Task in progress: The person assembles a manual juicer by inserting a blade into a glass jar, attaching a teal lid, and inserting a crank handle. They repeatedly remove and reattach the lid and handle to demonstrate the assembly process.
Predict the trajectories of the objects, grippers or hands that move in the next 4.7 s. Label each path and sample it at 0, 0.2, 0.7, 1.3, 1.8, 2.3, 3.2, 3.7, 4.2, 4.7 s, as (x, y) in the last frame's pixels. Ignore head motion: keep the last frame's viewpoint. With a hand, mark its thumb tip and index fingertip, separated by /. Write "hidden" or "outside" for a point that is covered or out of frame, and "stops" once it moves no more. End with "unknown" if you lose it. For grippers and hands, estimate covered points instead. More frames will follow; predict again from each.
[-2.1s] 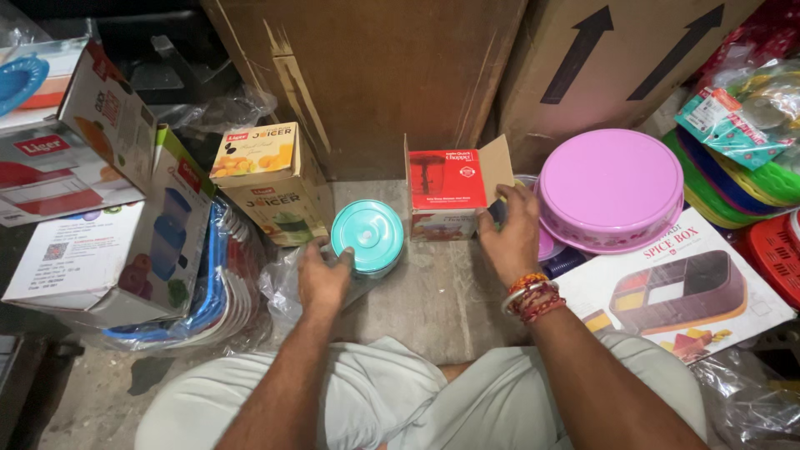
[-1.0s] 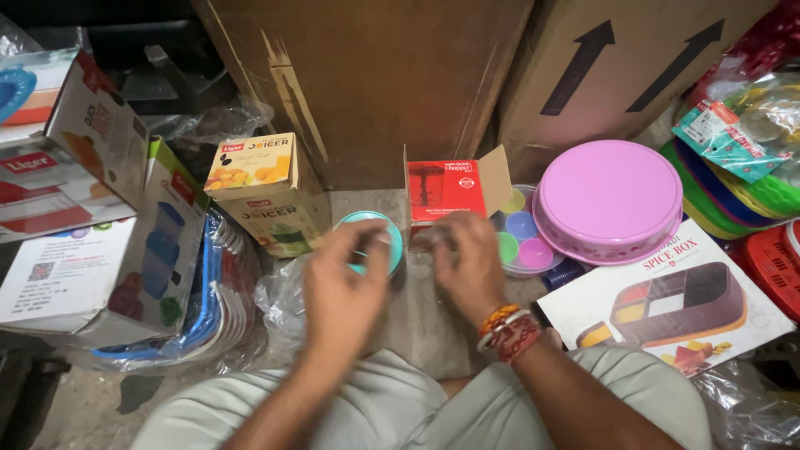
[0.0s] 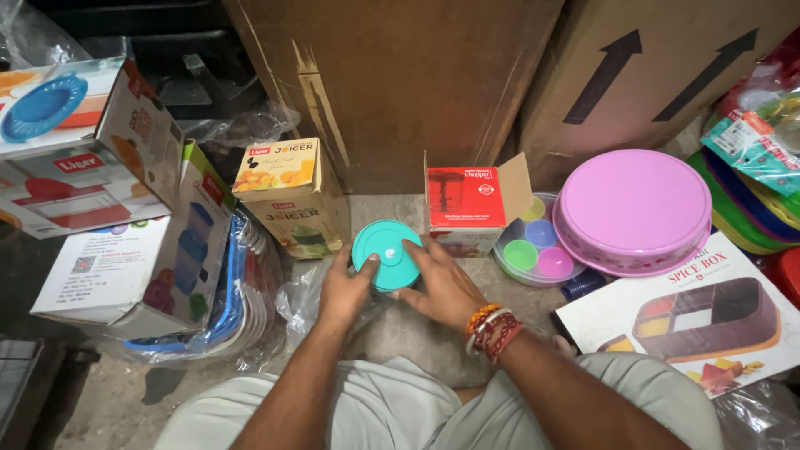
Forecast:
teal round pull-cord chopper lid: (388, 254) (395, 257) (391, 253) (405, 231) (408, 235) (406, 239) (406, 237) (378, 245) (373, 243) (376, 249)
left hand: (376, 258)/(353, 243) (379, 259)/(365, 243) (353, 234)/(363, 234) (387, 241)/(379, 213) (353, 226)/(393, 218) (357, 233)/(413, 236) (353, 231)/(405, 231) (344, 228)/(395, 218) (331, 222)/(391, 207) (357, 228)/(416, 225)
right hand: (400, 298)/(408, 242) (387, 304)/(407, 235) (379, 298)/(407, 230) (428, 233)/(401, 232) (454, 215)/(433, 214) (381, 302)/(380, 252) (353, 324)/(353, 241) (368, 281)/(381, 213) (367, 226)/(382, 185) (361, 261)/(364, 213)

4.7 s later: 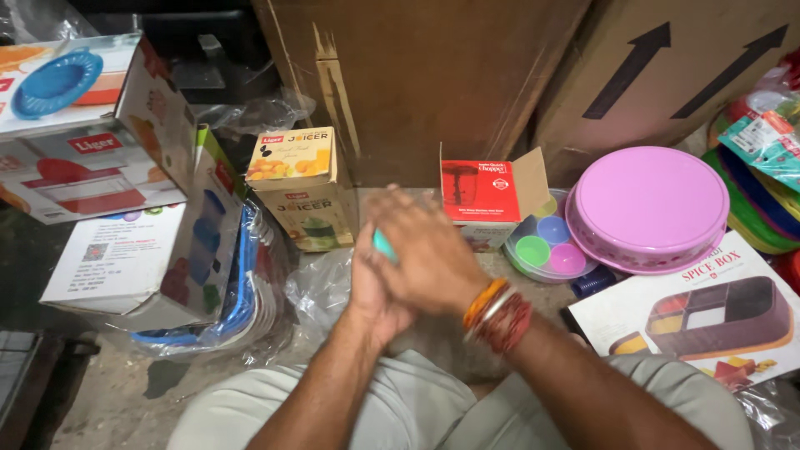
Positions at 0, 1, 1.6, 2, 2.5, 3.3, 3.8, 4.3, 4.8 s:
teal round pull-cord chopper lid: (390, 243) (423, 227) (418, 235) (415, 235) (413, 232) (405, 227) (397, 219) (423, 222) (430, 257)
left hand: (368, 221)/(427, 219) (398, 230)/(404, 212) (363, 216)/(423, 213) (362, 214)/(427, 225) (363, 217)/(416, 210) (357, 218)/(402, 223) (343, 201)/(388, 193) (383, 217)/(396, 209) (398, 239)/(423, 236)
right hand: (373, 255)/(376, 206) (454, 224)/(449, 201) (443, 235)/(459, 196) (396, 300)/(385, 250) (398, 271)/(412, 201) (389, 286)/(391, 228) (417, 268)/(412, 245) (460, 226)/(449, 202) (466, 218)/(444, 214)

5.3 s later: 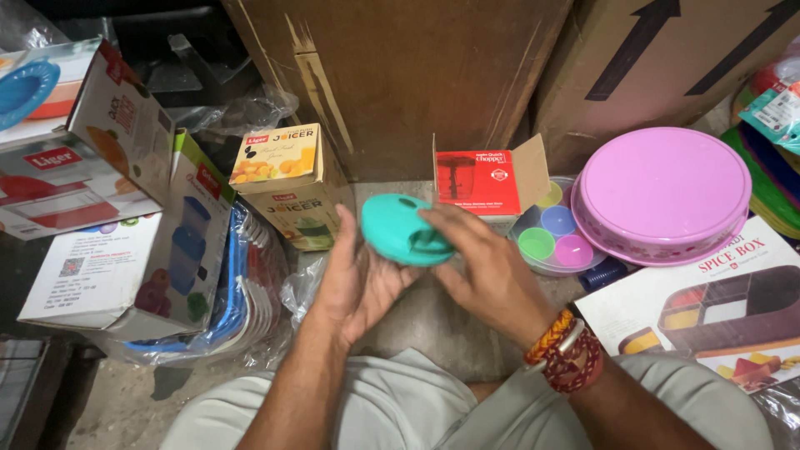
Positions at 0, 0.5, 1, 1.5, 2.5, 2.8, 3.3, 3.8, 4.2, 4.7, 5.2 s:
teal round pull-cord chopper lid: (406, 229) (411, 233) (382, 232) (314, 208) (346, 220) (269, 204) (400, 232) (348, 210) (396, 217) (415, 229) (475, 184)
left hand: (339, 204)/(414, 209) (371, 220)/(388, 201) (325, 216)/(383, 206) (271, 209)/(323, 173) (315, 218)/(346, 189) (223, 196)/(256, 172) (345, 209)/(375, 202) (301, 207)/(317, 191) (347, 212)/(362, 197) (371, 216)/(389, 199) (355, 222)/(353, 219)
right hand: (432, 266)/(425, 208) (430, 243)/(434, 210) (409, 275)/(406, 230) (426, 308)/(419, 294) (428, 329)/(416, 278) (466, 272)/(476, 274) (425, 272)/(426, 271) (507, 190)/(514, 237) (462, 219)/(444, 224) (463, 214)/(419, 207) (485, 194)/(485, 183)

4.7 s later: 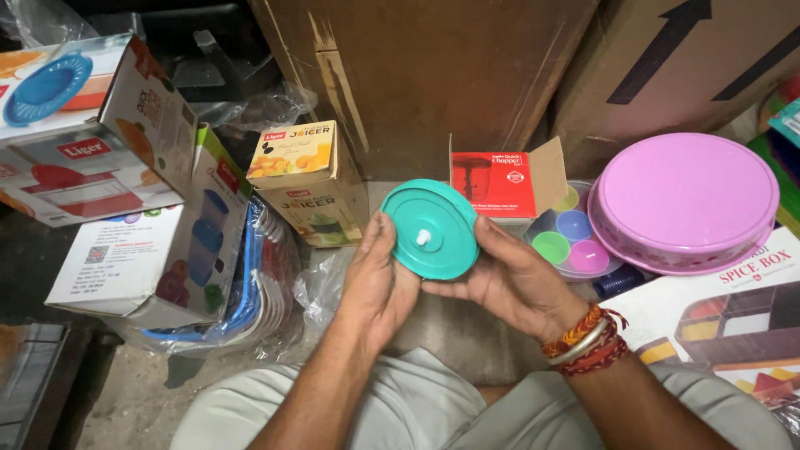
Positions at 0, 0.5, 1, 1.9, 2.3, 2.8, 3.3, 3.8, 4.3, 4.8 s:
teal round pull-cord chopper lid: (429, 229) (490, 186) (519, 165) (500, 194) stops
teal shaft with metal blades: (410, 262) (410, 262) (410, 262) (410, 262) (420, 259) (422, 257) (440, 232) (447, 208) (434, 223) (430, 215)
left hand: (385, 215)/(403, 198) (368, 221)/(366, 217) (412, 252)/(363, 229) (424, 284)/(370, 211) (430, 296)/(378, 210) (433, 297)/(381, 214) (430, 300)/(375, 219) (397, 224)/(402, 213) (392, 234)/(397, 218) (382, 219)/(388, 208)
right hand: (478, 215)/(433, 208) (500, 196)/(500, 185) (509, 186)/(537, 175) (444, 244)/(443, 236) (447, 258)/(431, 247) (446, 258)/(434, 249) (464, 231)/(459, 213) (490, 205)/(492, 203) (481, 210)/(478, 217) (474, 215)/(469, 211)

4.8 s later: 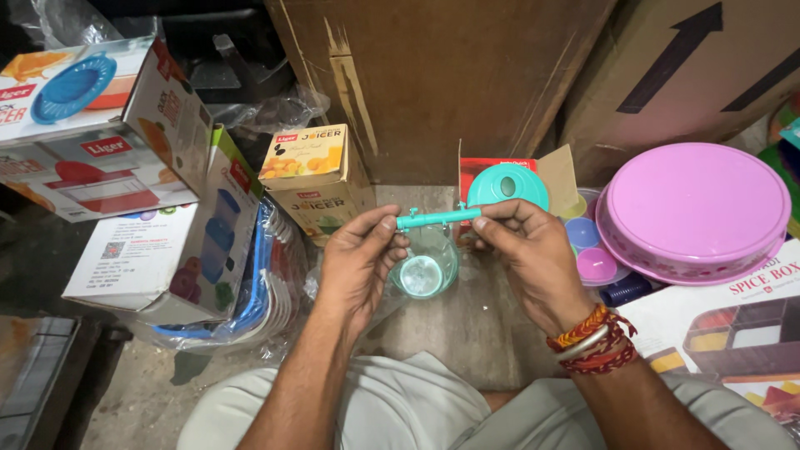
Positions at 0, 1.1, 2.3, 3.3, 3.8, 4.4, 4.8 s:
left hand: (389, 222)/(396, 212) (387, 223)/(392, 210) (394, 226)/(401, 217) (392, 228)/(395, 214) (391, 224)/(396, 213) (403, 233)/(405, 216) (401, 231)/(403, 222)

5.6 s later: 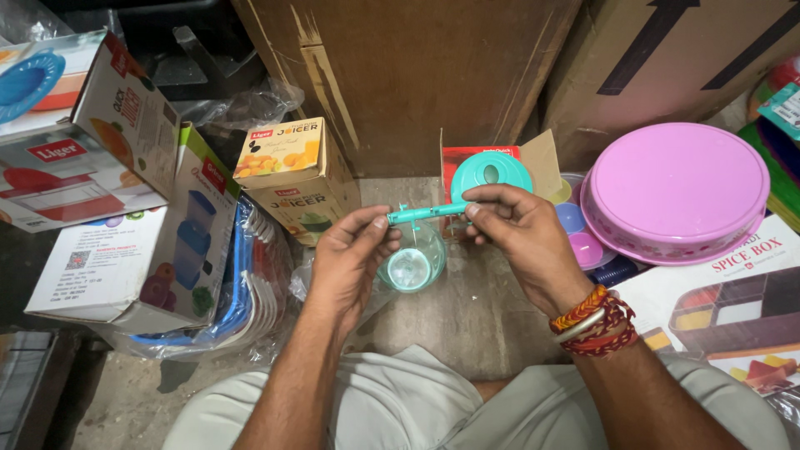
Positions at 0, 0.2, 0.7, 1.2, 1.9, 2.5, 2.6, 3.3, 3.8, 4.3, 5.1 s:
left hand: (381, 223)/(387, 212) (377, 220)/(381, 209) (379, 222)/(381, 212) (385, 224)/(384, 210) (386, 226)/(387, 212) (380, 221)/(384, 228) (378, 219)/(380, 227) (377, 217)/(385, 230) (384, 226)/(389, 221) (376, 221)/(385, 219) (383, 225)/(387, 213)
right hand: (472, 211)/(463, 199) (471, 214)/(460, 200) (469, 212)/(459, 207) (472, 210)/(464, 200) (470, 214)/(459, 204) (470, 209)/(460, 218) (469, 210)/(460, 218) (469, 212)/(459, 202) (472, 208)/(471, 207) (470, 215)/(466, 207) (469, 210)/(462, 206)

